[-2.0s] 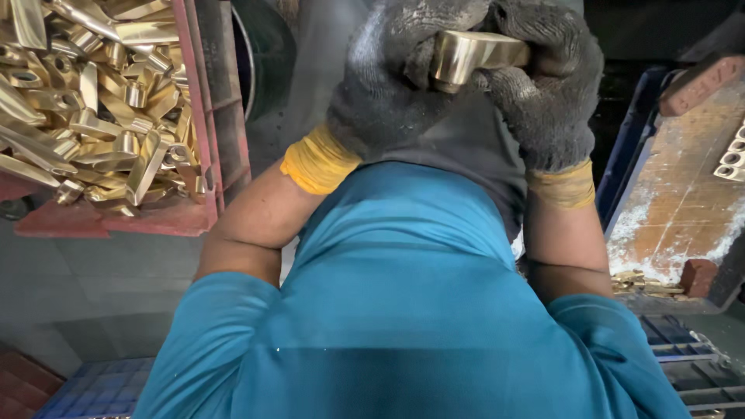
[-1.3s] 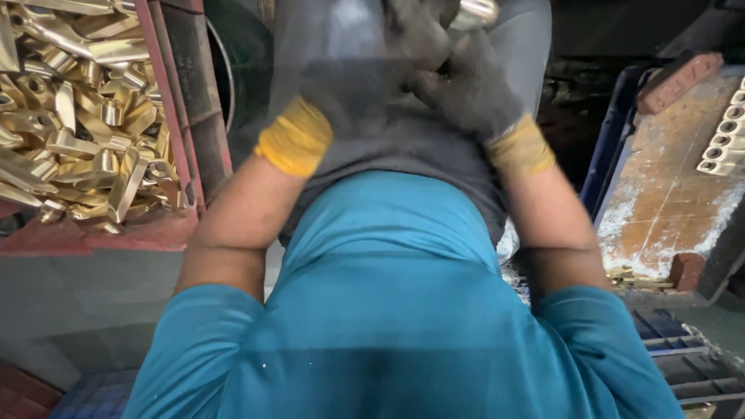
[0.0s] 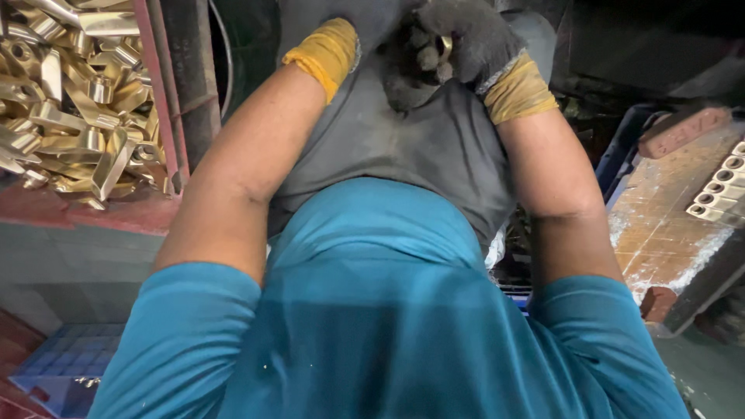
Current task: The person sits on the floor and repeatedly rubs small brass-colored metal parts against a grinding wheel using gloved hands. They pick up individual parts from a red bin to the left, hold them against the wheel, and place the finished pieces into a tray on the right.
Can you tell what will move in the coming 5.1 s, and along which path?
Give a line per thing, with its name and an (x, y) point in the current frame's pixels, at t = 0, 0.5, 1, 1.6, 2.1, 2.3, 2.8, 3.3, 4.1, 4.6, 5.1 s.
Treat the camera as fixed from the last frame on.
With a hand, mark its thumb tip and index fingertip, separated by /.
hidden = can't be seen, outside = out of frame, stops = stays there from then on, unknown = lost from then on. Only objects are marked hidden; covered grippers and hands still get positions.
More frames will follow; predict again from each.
brass lever handle: (445, 47) (426, 22) outside (428, 5) (427, 3) (423, 0) (435, 1) (498, 45) (625, 171) (637, 159) (515, 83)
left hand: (403, 9)/(396, 13) (415, 16)/(412, 12) outside outside outside outside/(421, 2) outside/(415, 1) (456, 51)/(446, 22) (592, 172)/(615, 134) (560, 110)/(583, 78) (477, 82)/(467, 62)
right hand: (436, 56)/(423, 20) (427, 57)/(415, 52) (417, 23)/(411, 5) (403, 32)/(399, 15) (406, 34)/(402, 9) (400, 23)/(389, 17) outside (430, 78)/(456, 37) (518, 142)/(542, 113) (593, 144)/(644, 97) (637, 63)/(734, 54)

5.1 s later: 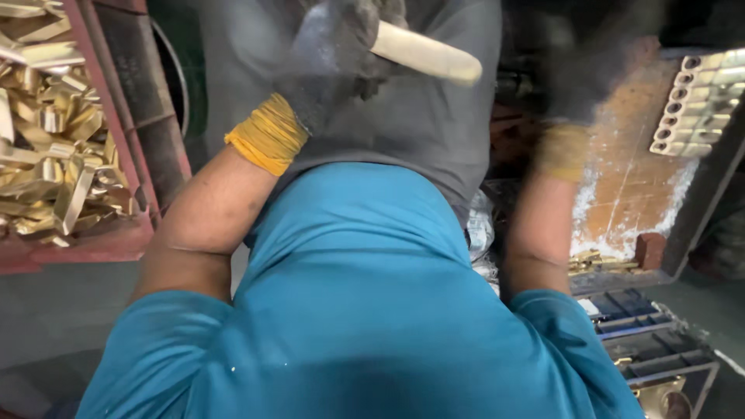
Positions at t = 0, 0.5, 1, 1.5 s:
brass lever handle: (421, 52) outside hidden hidden
reddish-brown polishing compound bar: (634, 56) (604, 24) outside outside
left hand: (386, 55)/(373, 37) (289, 19)/(279, 7) (288, 12)/outside (287, 11)/outside
right hand: (555, 33)/(636, 12) (589, 25)/outside (324, 2)/outside outside

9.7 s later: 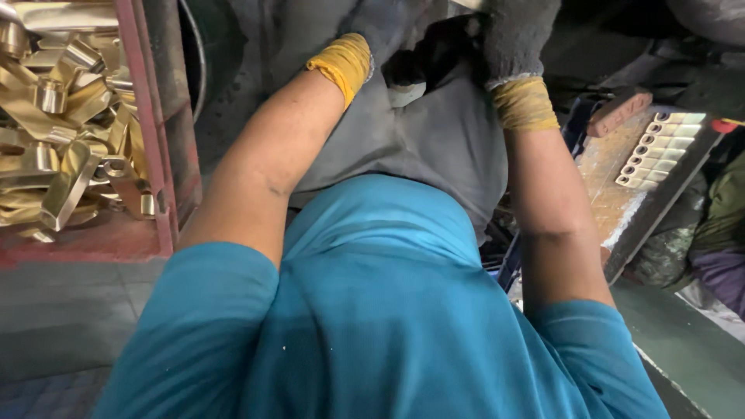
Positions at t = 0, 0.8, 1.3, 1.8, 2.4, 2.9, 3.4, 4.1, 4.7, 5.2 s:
brass lever handle: (469, 3) (471, 7) (465, 5) (474, 9) (478, 8) (454, 8) (467, 40) (500, 118) (496, 127) (425, 39)
left hand: (428, 34)/(420, 27) (431, 34)/(424, 24) (421, 33)/(415, 21) (425, 33)/(419, 19) (427, 35)/(422, 20) (420, 37)/(415, 20) (418, 38)/(411, 19) (444, 131)/(427, 71) (437, 141)/(420, 69) (379, 19)/(376, 17)
right hand: (495, 13)/(502, 5) (498, 14)/(499, 11) (491, 10)/(492, 12) (492, 22)/(501, 20) (490, 25)/(497, 25) (476, 20)/(480, 24) (488, 2)/(495, 5) (558, 121)/(592, 85) (533, 142)/(559, 100) (415, 73)/(408, 61)

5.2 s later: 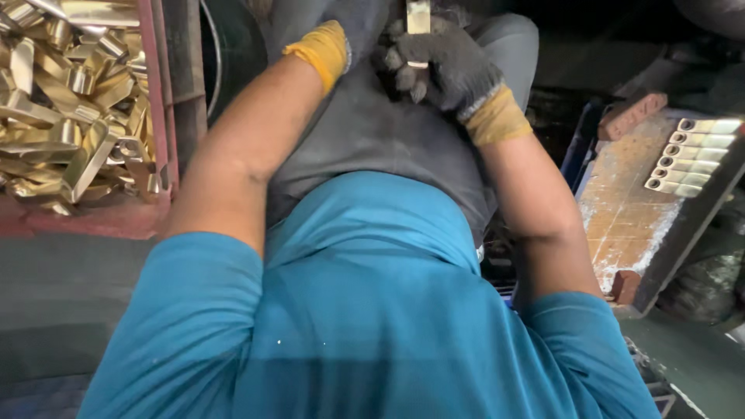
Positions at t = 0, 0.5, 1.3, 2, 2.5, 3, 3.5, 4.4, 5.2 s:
brass lever handle: (418, 23) (419, 3) outside (422, 15) (402, 23) (415, 23) (430, 11) (428, 1) (412, 9)
left hand: (376, 14)/(373, 13) (405, 8)/(417, 12) outside outside (390, 20)/(385, 22) (392, 16)/(393, 26) outside outside outside
right hand: (402, 46)/(396, 37) (405, 39)/(406, 36) (401, 30)/(407, 27) (402, 13)/(408, 11) (378, 71)/(381, 36) (397, 55)/(393, 35) (425, 27)/(412, 37) (413, 19)/(408, 23) (393, 48)/(388, 32)

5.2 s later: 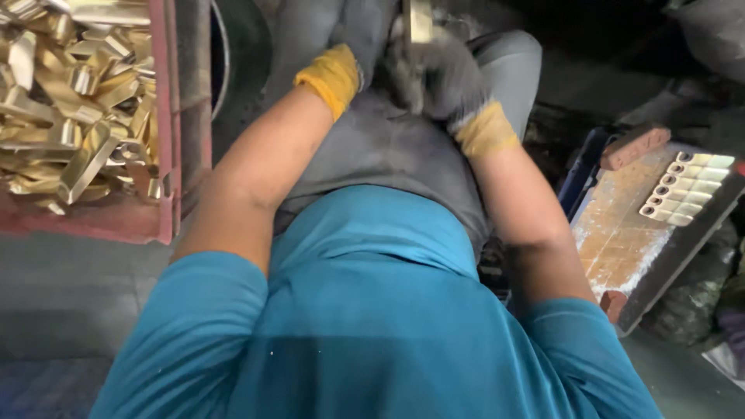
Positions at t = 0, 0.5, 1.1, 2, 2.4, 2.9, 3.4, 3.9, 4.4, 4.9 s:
brass lever handle: (420, 21) (441, 110) (449, 125) (445, 32) (442, 27) (444, 17) (435, 12) (437, 31) (449, 67) (561, 143)
left hand: (393, 3)/(400, 4) (422, 63)/(435, 62) (447, 106)/(463, 84) (423, 33)/(425, 38) (414, 39)/(419, 23) (427, 48)/(430, 8) (419, 58)/(426, 38) (416, 8)/(436, 19) (347, 4)/(369, 24) (343, 34)/(341, 29)
right hand: (401, 58)/(396, 42) (402, 193)/(396, 146) (393, 199)/(390, 158) (432, 59)/(425, 47) (432, 45)/(429, 54) (436, 45)/(433, 49) (415, 55)/(413, 33) (419, 32)/(418, 36) (431, 139)/(426, 100) (497, 210)/(509, 164)

